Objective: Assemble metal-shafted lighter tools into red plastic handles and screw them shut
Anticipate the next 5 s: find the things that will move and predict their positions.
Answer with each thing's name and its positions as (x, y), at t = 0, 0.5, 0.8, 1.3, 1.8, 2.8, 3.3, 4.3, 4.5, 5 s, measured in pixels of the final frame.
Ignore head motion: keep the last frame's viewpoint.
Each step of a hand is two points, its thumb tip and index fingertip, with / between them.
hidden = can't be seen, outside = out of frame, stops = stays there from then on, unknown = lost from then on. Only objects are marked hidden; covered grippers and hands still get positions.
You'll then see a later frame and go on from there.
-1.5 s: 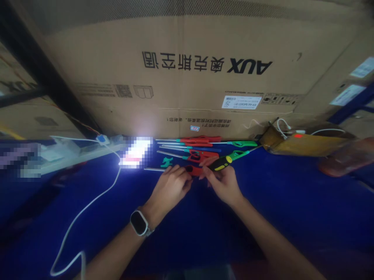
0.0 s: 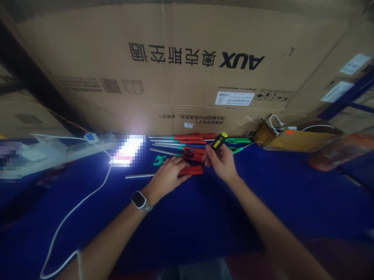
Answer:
black and yellow screwdriver: (216, 145) (217, 147) (222, 146) (221, 147) (216, 149) (214, 146) (203, 144) (213, 148) (211, 147) (207, 145)
left hand: (190, 175)/(190, 169) (189, 174)/(190, 169) (195, 173)/(196, 168) (195, 169)/(196, 172) (197, 168)/(196, 171) (192, 176)/(195, 171) stops
right hand: (205, 147)/(207, 150) (207, 148)/(208, 152) (211, 146)/(212, 151) (209, 147)/(210, 152) (203, 152)/(205, 154) (202, 151)/(204, 151) (196, 156)/(196, 153) (200, 151)/(201, 153) (195, 150)/(202, 150) (197, 149)/(205, 151)

